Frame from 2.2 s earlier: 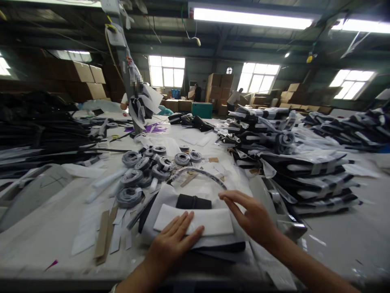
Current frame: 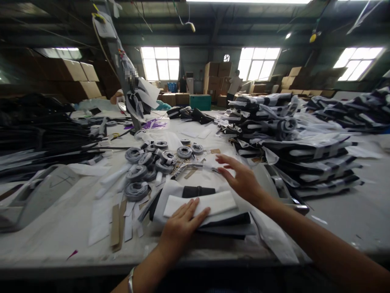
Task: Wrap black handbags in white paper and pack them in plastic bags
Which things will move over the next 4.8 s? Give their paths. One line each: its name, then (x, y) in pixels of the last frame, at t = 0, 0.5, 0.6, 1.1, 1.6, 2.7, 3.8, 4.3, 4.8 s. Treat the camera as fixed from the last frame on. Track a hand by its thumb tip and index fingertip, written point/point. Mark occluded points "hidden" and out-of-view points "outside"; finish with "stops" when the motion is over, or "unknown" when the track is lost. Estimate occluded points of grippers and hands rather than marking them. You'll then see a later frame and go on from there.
translucent white paper strip: (210, 169) (201, 279) (210, 274) (208, 274) (204, 181) (208, 210) (216, 287) (222, 257) (221, 236)
left hand: (193, 218)/(208, 208) (193, 217)/(207, 205) (193, 218)/(208, 207) (193, 228)/(208, 214) (195, 230)/(210, 217) (197, 232)/(204, 219) (200, 239)/(211, 224) (202, 244)/(213, 230) (204, 242)/(215, 226)
right hand: (220, 171)/(218, 159) (208, 259)/(199, 256) (218, 258)/(207, 257) (219, 278)/(209, 276) (201, 174)/(203, 172) (220, 225)/(208, 227) (225, 283)/(212, 278) (233, 253)/(217, 246) (236, 234)/(218, 228)

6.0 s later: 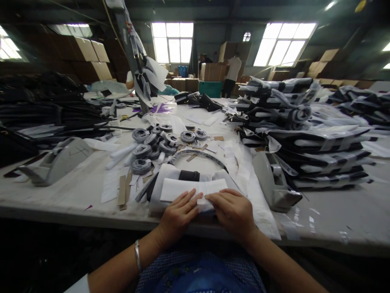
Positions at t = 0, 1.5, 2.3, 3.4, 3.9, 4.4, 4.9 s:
translucent white paper strip: (205, 203) (206, 195) stops
piece of clear tape: hidden hidden (281, 176) (302, 217) (309, 214) (255, 202) (206, 191)
left hand: (195, 210)/(201, 207) (190, 209)/(207, 202) stops
right hand: (214, 198)/(205, 199) (293, 179)/(291, 181) (280, 172)/(281, 177) (309, 220)/(303, 221) (327, 229)/(311, 218) unknown

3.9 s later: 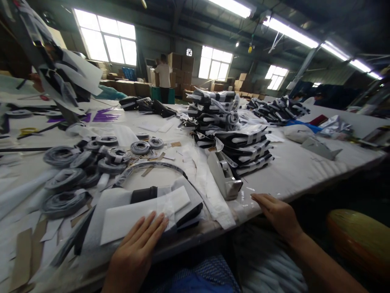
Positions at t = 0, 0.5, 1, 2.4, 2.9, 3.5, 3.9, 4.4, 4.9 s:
black handbag in white paper and foam: (146, 216) (146, 216) (146, 216) (146, 216) (146, 216) (146, 216) (146, 216) (146, 204) (141, 194)
translucent white paper strip: (166, 212) (166, 212) (166, 212) (166, 212) (166, 212) (166, 212) (166, 212) (154, 198) (148, 190)
piece of clear tape: (249, 195) (212, 201) (165, 207) (167, 213) (167, 213) (167, 213) (167, 213) (156, 199) (148, 190)
left hand: (149, 238)/(168, 221) (151, 237)/(167, 221) (152, 237)/(167, 221) (154, 234)/(170, 222) (152, 237)/(169, 223) (127, 242)/(141, 221) (122, 246)/(131, 220) (120, 241)/(119, 213) (107, 231)/(105, 207)

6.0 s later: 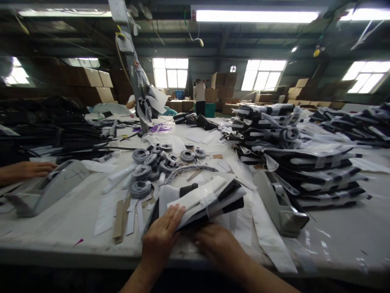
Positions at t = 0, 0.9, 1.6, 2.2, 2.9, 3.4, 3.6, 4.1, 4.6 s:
black handbag in white paper and foam: (198, 203) (206, 217) (206, 217) (206, 217) (206, 217) (207, 217) (208, 216) stops
translucent white paper strip: (209, 201) (214, 213) (214, 213) (214, 213) (214, 213) (220, 216) (220, 215) stops
translucent white paper strip: hidden (207, 181) (197, 195) (195, 179) (194, 220) (200, 219) (200, 219) outside (200, 267)
piece of clear tape: (208, 199) (220, 220) (220, 220) (220, 220) (222, 219) (223, 218) stops
left hand: (172, 224)/(183, 208) (180, 237)/(193, 226) (180, 237)/(193, 226) (180, 238)/(194, 226) (185, 242)/(188, 227) (185, 240)/(194, 225) (187, 240)/(194, 224) (186, 239)/(195, 226) (186, 241)/(195, 227)
right hand: (197, 241)/(188, 235) (202, 176)/(203, 172) (188, 187)/(191, 189) (192, 173)/(195, 174) (205, 229)/(195, 231) (215, 269)/(201, 263) (207, 266)/(194, 260) (206, 284)/(195, 282) (212, 262)/(197, 255)

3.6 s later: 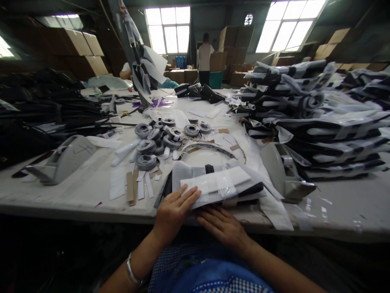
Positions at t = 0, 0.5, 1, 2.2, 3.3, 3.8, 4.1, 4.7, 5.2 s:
translucent white paper strip: (205, 187) (202, 244) (205, 226) (205, 232) stops
left hand: (193, 205)/(199, 192) (192, 204)/(200, 194) (192, 205)/(200, 195) (188, 191)/(193, 181) (192, 172)/(192, 162) (193, 165)/(192, 166) (193, 164)/(193, 164) (207, 202)/(211, 186) (202, 200)/(208, 189)
right hand: (211, 225)/(199, 220) (210, 237)/(200, 235) (216, 222)/(202, 216) (221, 201)/(212, 189) (223, 204)/(215, 191) (224, 205)/(215, 193) stops

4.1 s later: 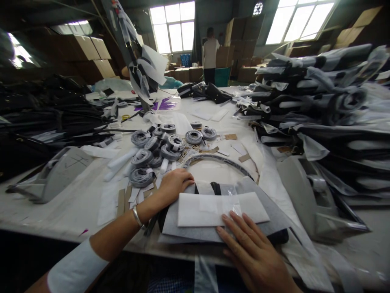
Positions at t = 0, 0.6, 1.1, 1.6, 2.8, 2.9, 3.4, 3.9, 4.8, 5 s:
translucent white paper strip: (205, 273) (205, 273) (205, 273) (205, 273) (206, 191) (204, 180) (205, 202) (205, 259) (204, 266) (206, 236)
left hand: (193, 181)/(194, 182) (209, 248)/(214, 221) (202, 240)/(211, 222) (203, 240)/(211, 222) (203, 241)/(211, 222) (204, 241)/(211, 223) (202, 240)/(210, 224) (200, 239)/(207, 224) (198, 243)/(208, 233) (195, 243)/(206, 233)
right hand: (232, 245)/(218, 230) (232, 246)/(218, 231) (232, 254)/(218, 236) (209, 204)/(200, 194) (203, 188)/(203, 192) (205, 181)/(206, 186) (213, 218)/(208, 219) (213, 251)/(204, 245) (218, 283)/(204, 281) (216, 252)/(205, 250)

